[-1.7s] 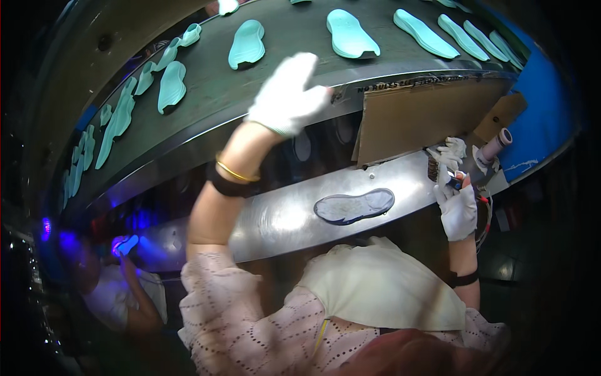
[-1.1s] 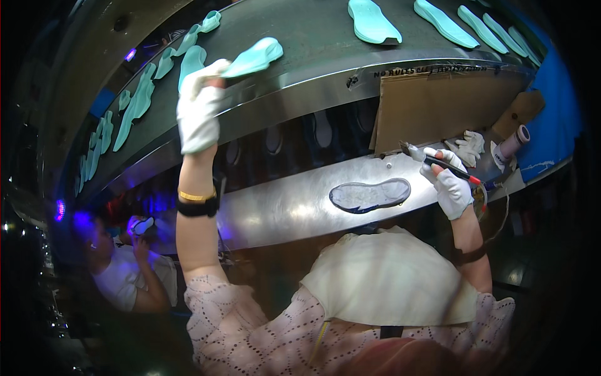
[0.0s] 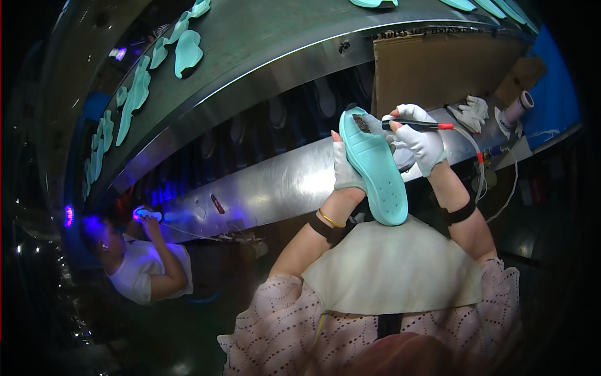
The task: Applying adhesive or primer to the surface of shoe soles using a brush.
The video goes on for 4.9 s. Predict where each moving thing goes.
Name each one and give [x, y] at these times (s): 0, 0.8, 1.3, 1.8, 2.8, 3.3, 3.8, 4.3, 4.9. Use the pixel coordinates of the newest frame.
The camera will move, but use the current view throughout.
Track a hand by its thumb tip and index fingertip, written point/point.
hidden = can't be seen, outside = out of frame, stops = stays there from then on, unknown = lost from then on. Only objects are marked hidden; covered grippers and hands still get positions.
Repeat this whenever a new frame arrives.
black and red glue brush with hose: [406, 124] [391, 156] [403, 174] [403, 169] [388, 177] [381, 190] [391, 171] [400, 160] [394, 162]
turquoise shoe sole: [375, 167] [359, 170] [370, 165] [348, 136] [354, 122] [348, 152] [347, 151] [339, 169] [358, 175]
left hand: [329, 132]/[372, 124] [318, 130]/[358, 128] [346, 153]/[382, 156] [315, 137]/[359, 121] [320, 113]/[352, 111] [340, 117]/[359, 133] [346, 119]/[359, 134] [319, 142]/[353, 147] [329, 144]/[362, 144]
right hand: [393, 125]/[393, 114] [378, 162]/[379, 153] [392, 174]/[391, 169] [386, 171]/[387, 166] [369, 187]/[369, 176] [366, 197]/[366, 193] [380, 178]/[380, 173] [392, 157]/[392, 151] [376, 163]/[378, 154]

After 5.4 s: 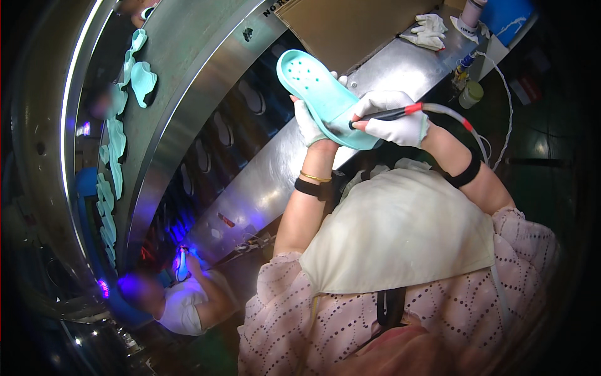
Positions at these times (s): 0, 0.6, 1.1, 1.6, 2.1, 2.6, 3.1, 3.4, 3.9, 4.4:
black and red glue brush with hose: [377, 117] [395, 91] [382, 125] [382, 119] [370, 124] [375, 116] [365, 126] [356, 129] [354, 115] [367, 98]
turquoise shoe sole: [328, 102] [342, 82] [333, 72] [333, 80] [349, 87] [346, 112] [321, 103] [319, 100] [313, 102] [299, 114]
left hand: [288, 94]/[321, 72] [295, 100]/[338, 77] [294, 85]/[336, 64] [290, 81]/[335, 66] [307, 78]/[337, 76] [324, 87]/[337, 86] [295, 100]/[325, 88] [291, 100]/[322, 89] [289, 105]/[321, 88] [281, 111]/[314, 95]
right hand: [363, 121]/[360, 114] [380, 97]/[378, 94] [365, 125]/[366, 123] [367, 119]/[367, 119] [360, 135]/[356, 121] [374, 133]/[365, 121] [351, 125]/[351, 127] [341, 134]/[343, 132] [339, 113]/[339, 110] [355, 100]/[352, 95]

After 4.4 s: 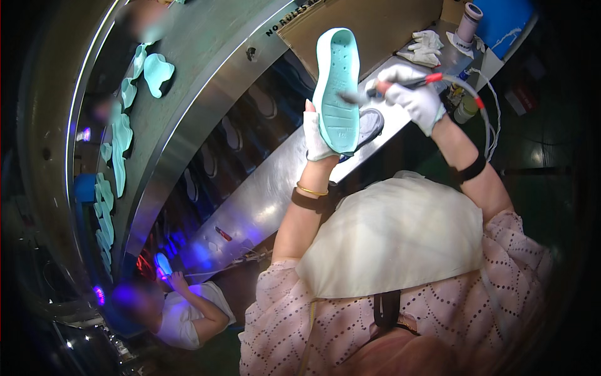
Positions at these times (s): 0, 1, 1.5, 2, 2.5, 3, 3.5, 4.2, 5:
black and red glue brush with hose: [393, 86] [376, 48] [382, 60] [378, 80] [351, 113] [350, 111] [360, 151] [374, 167] [366, 169]
turquoise shoe sole: [337, 92] [329, 81] [202, 21] [202, 21] [202, 21] [202, 21] [202, 21] hidden hidden
turquoise shoe sole: [158, 73] [158, 73] [158, 73] [156, 90] [314, 179] [338, 150] [330, 162] [310, 138] [313, 131]
left hand: [308, 100]/[339, 87] [291, 92]/[329, 75] [195, 29]/[192, 24] [148, 121]/[144, 119] [246, 136]/[284, 116] [280, 120]/[316, 101] [282, 127]/[326, 113] [276, 148]/[321, 114] [268, 125]/[333, 111]
right hand: [381, 88]/[379, 84] [367, 54]/[364, 41] [387, 59]/[377, 46] [377, 82]/[371, 73] [349, 113]/[343, 102] [332, 117]/[330, 106] [346, 157]/[341, 149] [362, 173]/[358, 168] [361, 188]/[356, 178]

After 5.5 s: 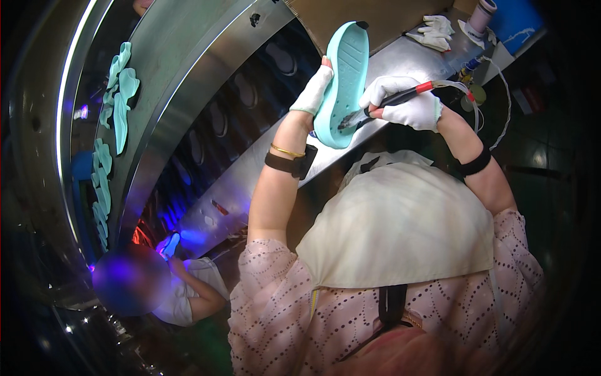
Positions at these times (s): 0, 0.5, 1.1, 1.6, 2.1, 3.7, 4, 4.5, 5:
black and red glue brush with hose: [387, 102] [399, 87] [381, 54] [376, 102] [377, 114] [363, 122] [342, 114] [358, 98] [352, 103]
turquoise shoe sole: [343, 85] [328, 76] [357, 105] [336, 95] [326, 89] hidden [335, 76] [335, 90] [313, 73]
left hand: [325, 59]/[348, 67] [307, 59]/[333, 62] [328, 83]/[362, 78] [305, 82]/[335, 67] [289, 76]/[327, 62] unknown
right hand: [376, 115]/[377, 111] [389, 102]/[386, 94] [364, 54]/[365, 49] [364, 110]/[361, 102] [362, 123]/[361, 117] [345, 128]/[345, 123] [336, 125]/[333, 112] [356, 117]/[347, 106] [336, 103]/[336, 106]

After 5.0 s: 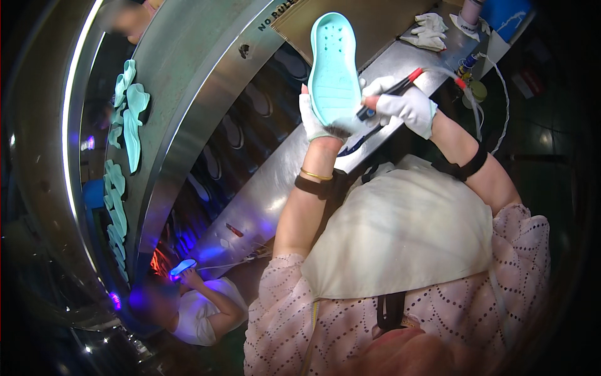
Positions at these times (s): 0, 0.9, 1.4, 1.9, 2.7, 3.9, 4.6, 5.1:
black and red glue brush with hose: [383, 98] [380, 39] [377, 87] [366, 30] [365, 42] [368, 87] [340, 96] [342, 144]
turquoise shoe sole: [336, 72] [334, 80] [312, 75] [304, 74] [211, 8] stops
turquoise shoe sole: [137, 101] [137, 101] [137, 101] [137, 101] [137, 101] [263, 197] [340, 142] [316, 166]
left hand: [307, 83]/[340, 68] [297, 96]/[335, 76] [278, 93]/[312, 75] [269, 92]/[312, 69] [187, 60]/[194, 46] [189, 144]/[202, 164] [279, 119]/[318, 97] [262, 136]/[299, 114]
right hand: [368, 99]/[367, 101] [363, 45]/[362, 41] [368, 96]/[366, 85] [362, 19]/[351, 23] [360, 51]/[352, 33] [352, 92]/[350, 79] [327, 106]/[323, 91] [327, 160]/[322, 150]

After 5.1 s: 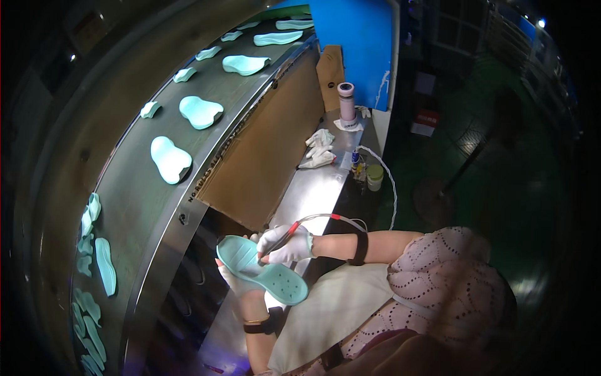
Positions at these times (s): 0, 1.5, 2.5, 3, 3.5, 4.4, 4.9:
black and red glue brush with hose: [273, 247] [290, 251] [285, 234] [274, 228] [276, 228] [293, 263] [293, 256]
turquoise shoe sole: [262, 271] [235, 250] [256, 247] [237, 271] [268, 255] [245, 262] [237, 248]
left hand: [216, 258]/[239, 237] [210, 264]/[251, 229] [235, 232]/[256, 233] [210, 261]/[238, 245] [240, 256]/[258, 237] [217, 265]/[235, 242] [221, 268]/[242, 237]
right hand: [266, 261]/[261, 256] [288, 263]/[281, 257] [285, 249]/[282, 245] [272, 232]/[267, 227] [263, 239]/[262, 235] [284, 273]/[280, 268] [283, 269]/[281, 263]

